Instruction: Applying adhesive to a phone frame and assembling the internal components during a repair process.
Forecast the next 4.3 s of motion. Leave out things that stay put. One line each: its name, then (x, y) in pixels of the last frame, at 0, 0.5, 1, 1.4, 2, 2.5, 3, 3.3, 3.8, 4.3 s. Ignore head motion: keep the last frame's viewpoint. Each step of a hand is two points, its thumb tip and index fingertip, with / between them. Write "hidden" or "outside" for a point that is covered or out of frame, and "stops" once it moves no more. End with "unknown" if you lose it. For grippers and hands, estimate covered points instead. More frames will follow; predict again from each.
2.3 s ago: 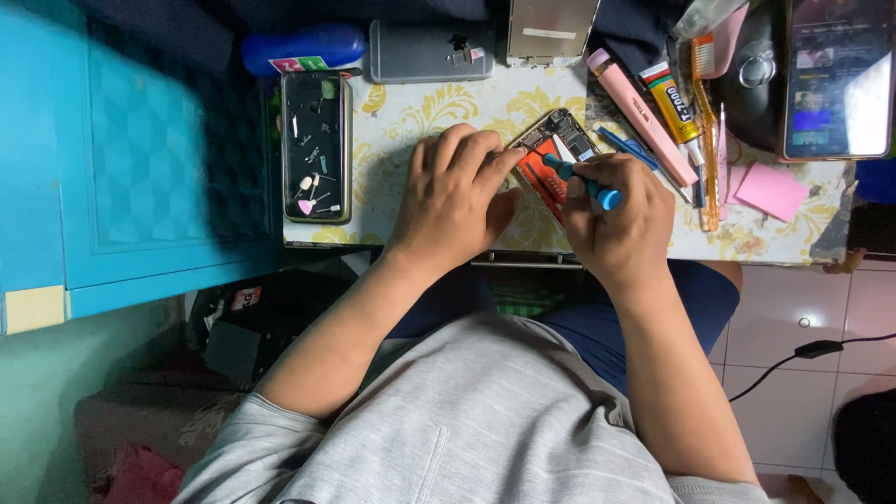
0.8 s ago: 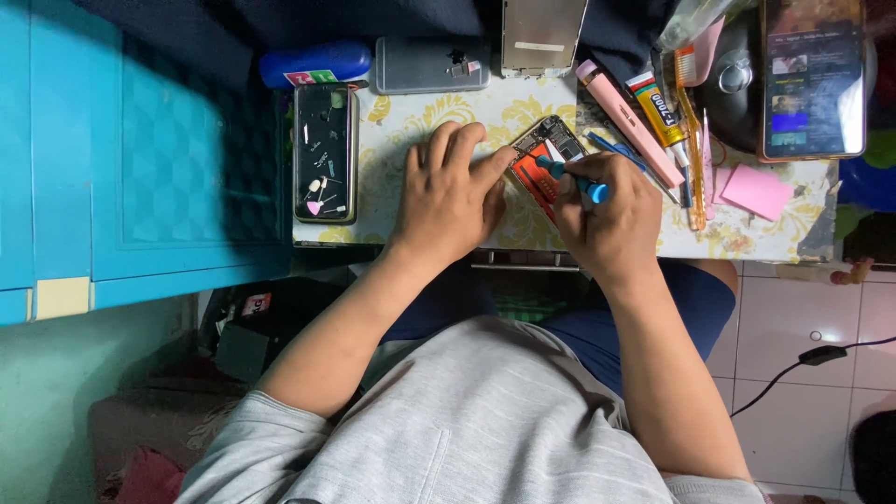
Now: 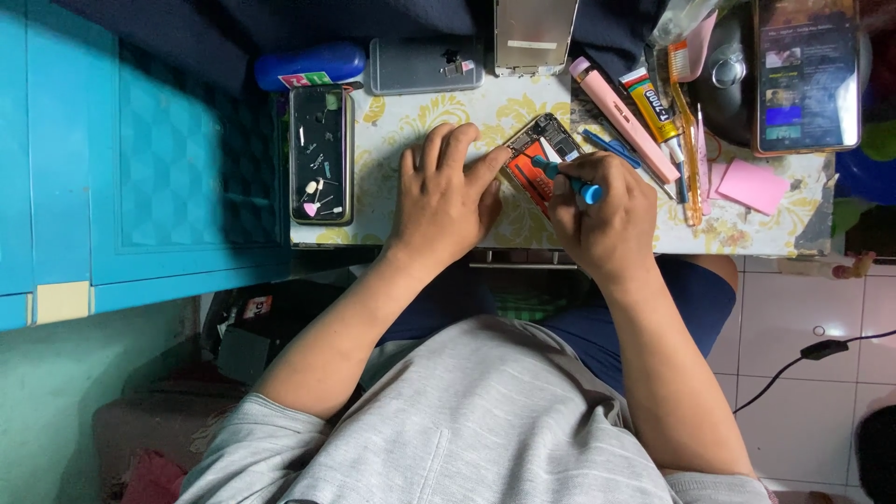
opened phone with orange and white battery: (553, 174) (554, 175) (553, 176) (555, 172) (585, 172) (588, 173) (584, 174) (579, 173) stops
teal precision screwdriver: (563, 176) (564, 174) (566, 175) (558, 173) (574, 193) (585, 196) (579, 197) (579, 203) (565, 208) (549, 203)
left hand: (493, 179)/(501, 158) (493, 180)/(506, 153) (491, 184)/(507, 151) (495, 193)/(504, 171) (524, 218)/(511, 177) (513, 228)/(513, 171) (516, 229)/(512, 170) (517, 231)/(511, 170) (513, 235)/(504, 174) (519, 237)/(503, 171)
right hand: (564, 178)/(570, 173) (567, 177)/(572, 170) (566, 176)/(573, 172) (557, 177)/(565, 169) (579, 194)/(583, 188) (596, 196)/(600, 193) (585, 199)/(591, 195) (588, 206)/(596, 205) (571, 212)/(576, 206) (543, 204)/(557, 201)

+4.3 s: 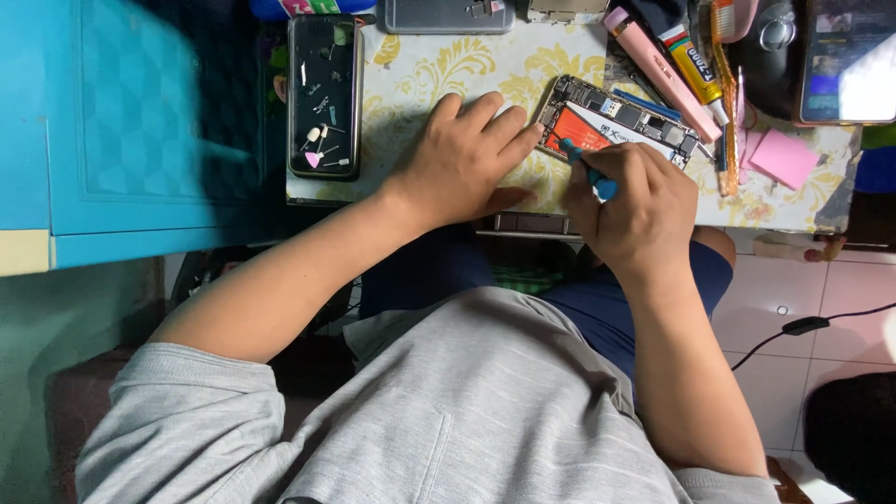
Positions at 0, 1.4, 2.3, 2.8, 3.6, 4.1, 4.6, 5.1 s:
opened phone with orange and white battery: (616, 134) (611, 134) (610, 134) (612, 131) (613, 130) (580, 130) (549, 141) (496, 167)
teal precision screwdriver: (584, 164) (560, 193) (573, 181) (574, 180) (606, 160) (622, 142) (627, 147) (623, 161)
left hand: (547, 200)/(534, 126) (542, 204)/(531, 132) (544, 201)/(531, 128) (542, 195)/(532, 125) (541, 185)/(534, 124) (546, 158)/(521, 93) (534, 152)/(516, 80) (479, 146)/(544, 119)
right hand: (577, 164)/(592, 162) (556, 205)/(565, 191) (566, 194)/(579, 183) (568, 195)/(583, 183) (608, 172)/(616, 158) (631, 158)/(628, 136) (649, 152)/(639, 140) (626, 168)/(634, 156)

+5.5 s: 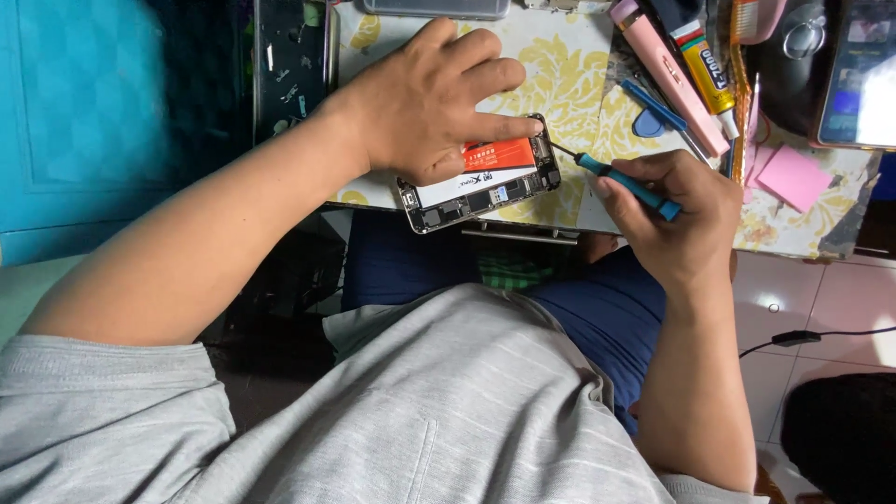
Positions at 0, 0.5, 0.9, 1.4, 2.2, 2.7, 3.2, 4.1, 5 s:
opened phone with orange and white battery: (476, 172) (477, 174) (478, 174) (479, 174) (483, 178) (511, 192) (507, 201) stops
teal precision screwdriver: (616, 181) (611, 180) (611, 184) (615, 190) (632, 160) (613, 190) (609, 190) (602, 193) (601, 195)
left hand: (463, 137)/(534, 126) (467, 142)/(535, 127) (470, 140)/(537, 128) (468, 146)/(539, 129) (494, 181)/(526, 127) (548, 223)/(536, 138) (542, 193)/(536, 137) (510, 133)/(527, 130) (493, 159)/(535, 134)
right hand: (603, 183)/(623, 170) (598, 181)/(617, 170) (599, 186)/(617, 179) (602, 191)/(624, 183) (642, 169)/(645, 162) (599, 186)/(624, 181) (597, 182)/(611, 176) (593, 185)/(607, 194) (588, 189)/(605, 196)

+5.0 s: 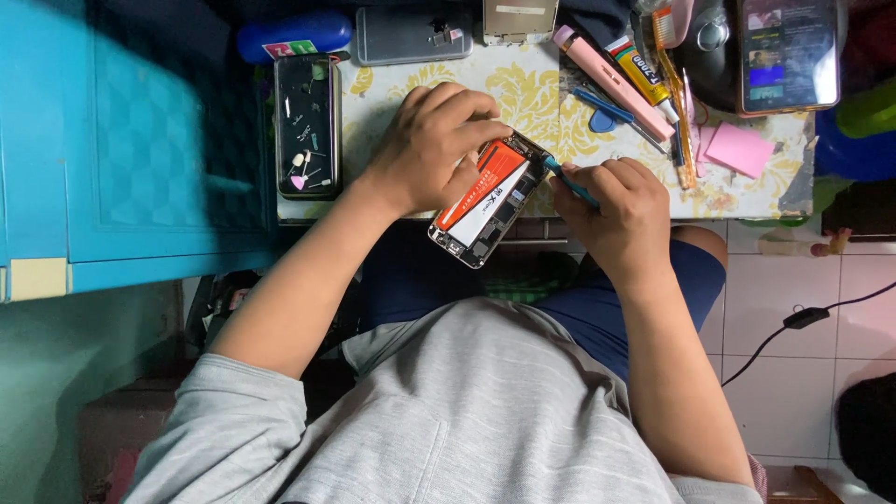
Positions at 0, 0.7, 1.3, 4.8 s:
teal precision screwdriver: (570, 181) (585, 172) (566, 126) (566, 126)
left hand: (470, 158)/(502, 133) (470, 173)/(503, 142) (473, 180)/(509, 142) (471, 173)/(509, 137)
right hand: (558, 177)/(573, 180) (573, 172)/(586, 174) (719, 321)/(702, 324) unknown

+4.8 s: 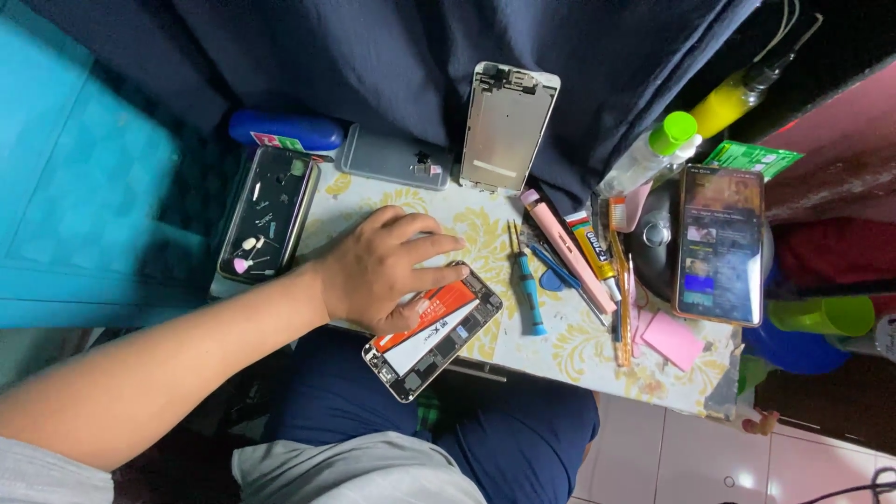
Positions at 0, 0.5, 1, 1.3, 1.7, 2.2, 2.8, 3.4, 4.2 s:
opened phone with orange and white battery: (431, 330) (429, 329) (422, 338) (436, 334) (432, 338) (432, 337) (453, 326) stops
left hand: (420, 302)/(465, 275) (418, 299)/(465, 272) (416, 308)/(453, 277) (425, 310)/(461, 277) (424, 311)/(462, 274) (425, 308)/(457, 272) (418, 303)/(448, 271) (428, 315)/(458, 272) (438, 303)/(459, 266)

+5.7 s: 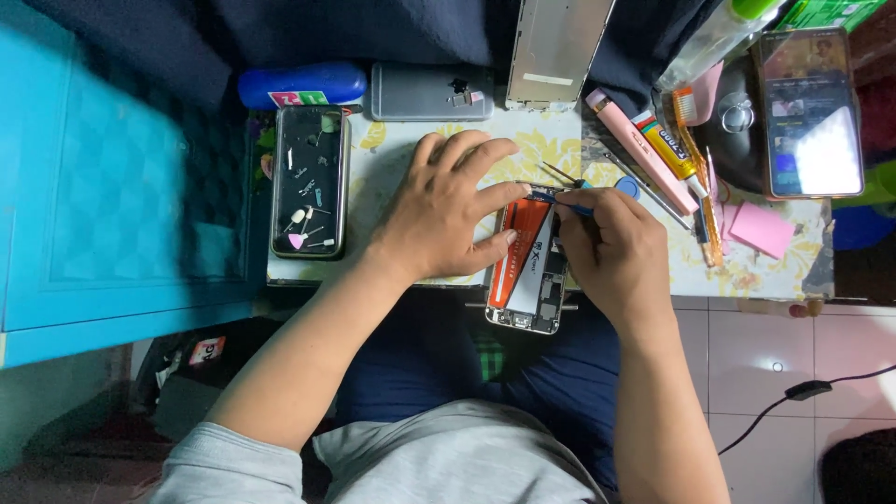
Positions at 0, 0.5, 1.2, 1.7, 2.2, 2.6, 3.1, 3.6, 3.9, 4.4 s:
right hand: (570, 204)/(564, 200) (569, 205)/(565, 211) (562, 201)/(568, 214) (564, 197)/(568, 206) (564, 202)/(574, 228) (570, 202)/(569, 211) (563, 196)/(571, 216) (563, 196)/(568, 210) (572, 195)/(573, 202) (563, 199)/(565, 198)

